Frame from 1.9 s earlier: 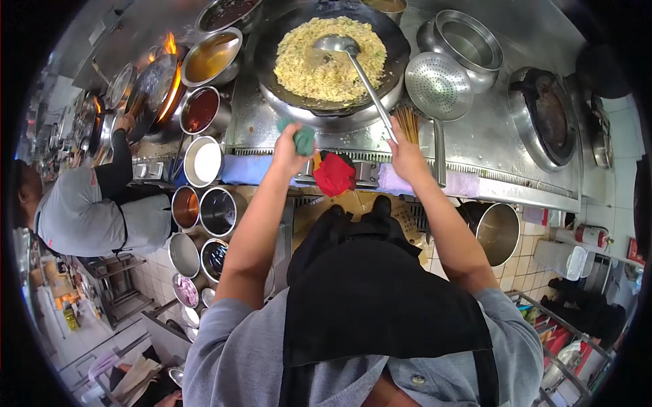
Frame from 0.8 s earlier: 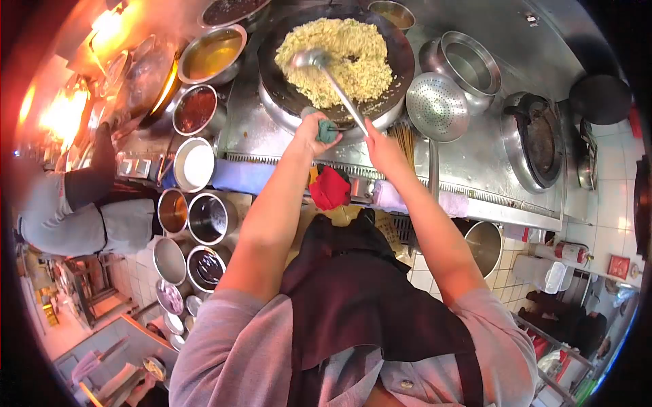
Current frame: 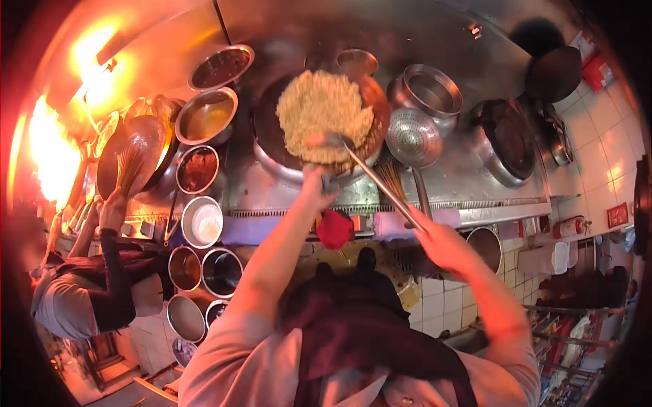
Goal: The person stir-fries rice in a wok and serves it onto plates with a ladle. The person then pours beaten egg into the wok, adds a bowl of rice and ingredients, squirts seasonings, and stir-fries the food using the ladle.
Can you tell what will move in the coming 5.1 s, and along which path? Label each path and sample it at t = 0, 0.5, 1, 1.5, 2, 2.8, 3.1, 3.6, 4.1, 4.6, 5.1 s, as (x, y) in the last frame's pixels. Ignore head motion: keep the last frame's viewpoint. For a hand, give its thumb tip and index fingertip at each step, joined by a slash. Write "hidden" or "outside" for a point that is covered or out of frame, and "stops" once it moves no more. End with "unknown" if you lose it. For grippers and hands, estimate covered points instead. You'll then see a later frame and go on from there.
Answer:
black wok: (320, 122) (319, 151) (320, 124) (323, 138) (326, 140) (363, 168) (452, 261) (478, 349) (472, 378) (476, 358) (466, 351)
steel ladle with wooden handle: (373, 176) (350, 151) (362, 176) (412, 165) (375, 183) (401, 244) (471, 338) outside outside (455, 406) (431, 369)
green cloth: (325, 182) (327, 231) (325, 187) (328, 203) (324, 209) (341, 245) (394, 325) (428, 347) (440, 356) (445, 341) (439, 331)
left hand: (325, 176)/(327, 175) (331, 212)/(333, 210) (327, 180)/(330, 182) (332, 198)/(330, 197) (328, 195)/(330, 199) (348, 234)/(347, 237) (397, 320)/(395, 325) (435, 350)/(428, 353) (443, 361)/(438, 361) (449, 346)/(445, 346) (440, 338)/(437, 337)
right hand: (418, 235)/(413, 209) (384, 199)/(379, 173) (405, 217)/(390, 191) (429, 207)/(429, 190) (389, 190)/(381, 188) (405, 274)/(400, 265) (466, 361)/(461, 351) outside outside outside (407, 389)/(410, 378)

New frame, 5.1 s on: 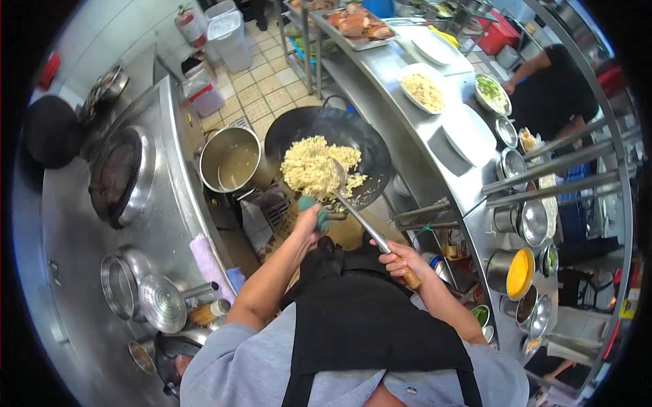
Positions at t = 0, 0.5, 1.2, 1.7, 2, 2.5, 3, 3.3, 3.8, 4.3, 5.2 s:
black wok: (328, 161) (369, 152) (331, 131) (326, 138) (322, 148) (338, 180) (384, 151) (363, 164) (331, 184) (335, 179) (330, 194)
steel ladle with wooden handle: (360, 218) (481, 191) (377, 177) (411, 160) (380, 173) (378, 224) (492, 189) (488, 188) (495, 188) (497, 173) (425, 199)
green cloth: (314, 212) (334, 215) (325, 179) (320, 187) (326, 230) (320, 232) (343, 211) (324, 221) (305, 236) (312, 229) (318, 249)
left hand: (321, 205)/(321, 209) (343, 209)/(342, 214) (328, 168)/(331, 173) (324, 182)/(325, 186) (333, 220)/(332, 216) (326, 223)/(328, 229) (350, 203)/(352, 208) (332, 213)/(334, 218) (313, 224)/(316, 232) (318, 218)/(321, 225) (326, 230)/(327, 233)
right hand: (392, 243)/(377, 241) (498, 238)/(485, 222) (381, 226)/(385, 227) (422, 226)/(427, 217) (386, 226)/(389, 208) (405, 255)/(391, 249) (483, 233)/(484, 221) (477, 212)/(482, 204) (482, 220)/(486, 212) (485, 204)/(487, 196) (421, 258)/(420, 261)

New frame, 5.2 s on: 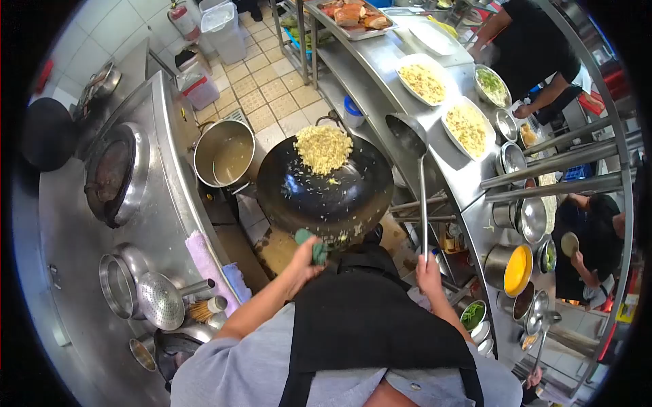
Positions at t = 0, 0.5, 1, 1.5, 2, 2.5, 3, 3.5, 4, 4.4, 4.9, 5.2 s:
black wok: (325, 189) (319, 169) (326, 189) (318, 144) (325, 122) (329, 152) (329, 168) (312, 198) (199, 286) (202, 374) stops
steel ladle with wooden handle: (423, 193) (383, 195) (389, 210) (440, 123) (360, 165) (402, 178) (354, 190) (456, 113) (353, 109) (181, 296) outside outside
green cloth: (313, 245) (319, 243) (312, 230) (298, 213) (313, 170) (323, 190) (317, 204) (313, 263) (278, 348) (251, 390) (254, 390) (328, 356)
left hand: (321, 226)/(323, 229) (325, 239)/(324, 233) (318, 221)/(320, 227) (306, 205)/(307, 207) (318, 164)/(321, 169) (326, 183)/(329, 190) (322, 198)/(323, 204) (317, 252)/(321, 257) (268, 343)/(274, 339) (241, 388)/(245, 385) (248, 400)/(250, 387) (322, 355)/(326, 350)
right hand: (418, 253)/(417, 256) (391, 234)/(389, 226) (415, 226)/(414, 231) (424, 175)/(430, 174) (381, 216)/(381, 233) (413, 241)/(419, 223) (391, 209)/(383, 209) (448, 186)/(452, 179) (391, 168)/(394, 174) (262, 301)/(249, 292) (235, 405)/(228, 403) outside

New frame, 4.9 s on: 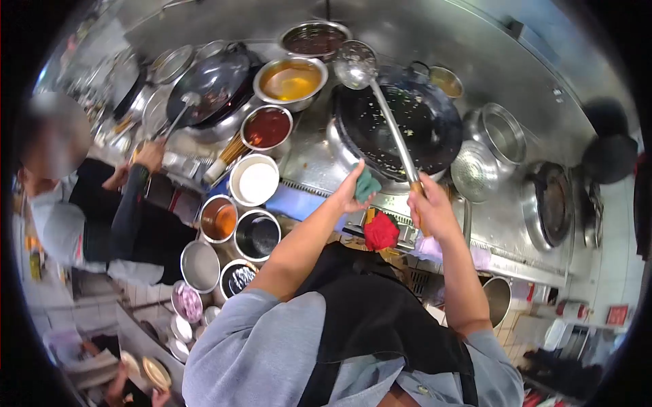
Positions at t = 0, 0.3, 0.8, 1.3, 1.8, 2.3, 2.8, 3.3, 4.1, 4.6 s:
steel ladle with wooden handle: (390, 122) (334, 94) (376, 100) (463, 176) (451, 161) (345, 107) (340, 103) (451, 148) (467, 173) (353, 370)
green cloth: (366, 184) (312, 259) (306, 282) (382, 227) (378, 234) stops
left hand: (363, 164)/(370, 182) (321, 260)/(319, 262) (317, 291)/(303, 284) (384, 241)/(374, 214) (405, 204)/(404, 177) (398, 208)/(387, 185) (394, 205)/(394, 178) (399, 212)/(400, 182) (359, 349)/(357, 349) outside
right hand: (409, 193)/(408, 178) (351, 133)/(353, 130) (399, 123)/(389, 123) (468, 215)/(466, 209) (443, 204)/(444, 194) (360, 155)/(358, 141) (349, 129)/(351, 129) (443, 193)/(448, 179) (479, 189)/(464, 184) (417, 352)/(396, 346)

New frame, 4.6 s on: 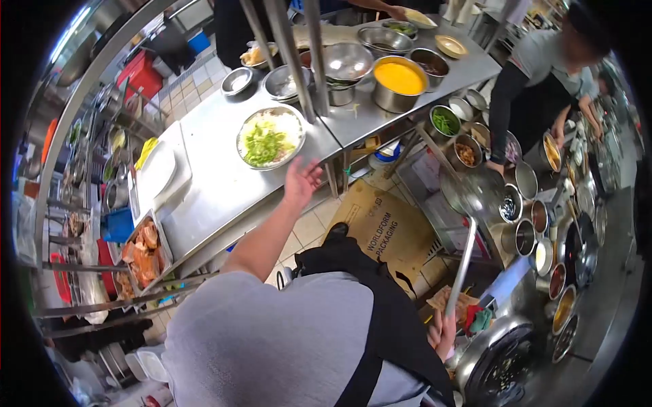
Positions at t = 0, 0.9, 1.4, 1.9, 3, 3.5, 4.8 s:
steel ladle with wooden handle: (467, 252) (412, 88) (422, 97) (450, 156) (502, 388) (510, 362) hidden
steel bowl of rice and chopped greens: (271, 137) (350, 150) (361, 132) (394, 137) (537, 302) (455, 172) (442, 128)
left hand: (302, 162)/(309, 162) (325, 170)/(330, 170) (336, 148)/(341, 148) (369, 150)/(373, 149) (517, 290)/(517, 290) (427, 176)/(430, 177) (425, 144)/(426, 144)
right hand: (452, 316)/(451, 298) (431, 103)/(429, 106) (437, 111)/(432, 111) (465, 195)/(454, 182) (494, 390)/(494, 387) (497, 352)/(504, 359) (506, 143)/(504, 144)

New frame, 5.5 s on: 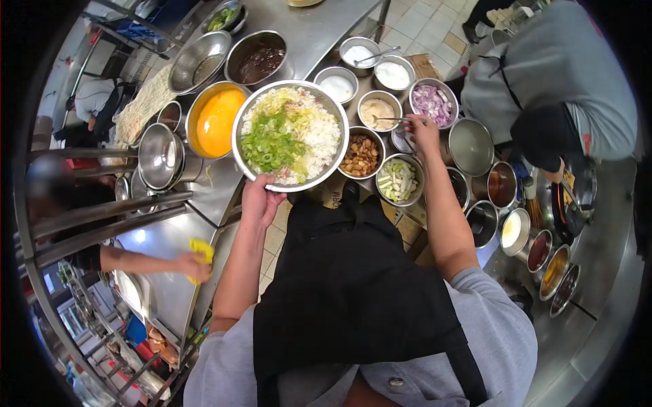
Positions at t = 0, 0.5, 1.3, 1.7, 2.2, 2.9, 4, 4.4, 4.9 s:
steel bowl of rice and chopped greens: (290, 135) (299, 130) (293, 180) (292, 151) (300, 144) (288, 169) (255, 207) (186, 271) (162, 266)
small metal seasoning spoon: (388, 119) (396, 98) (347, 99) (376, 81) (383, 59) (372, 61) (396, 118) hidden hidden
left hand: (274, 179)/(276, 168) (281, 165)/(282, 155) (275, 223)/(277, 210) (276, 190)/(279, 180) (282, 187)/(283, 176) (272, 212)/(273, 201) (257, 250)/(266, 234) (210, 285)/(209, 278) (243, 254)/(251, 243)
right hand: (415, 119)/(409, 118) (436, 98)/(430, 96) (361, 95)/(359, 95) (402, 79)/(395, 78) (405, 58)/(403, 60) (383, 56)/(382, 57) (411, 113)/(412, 110) (392, 107)/(393, 102) (325, 264)/(326, 255)

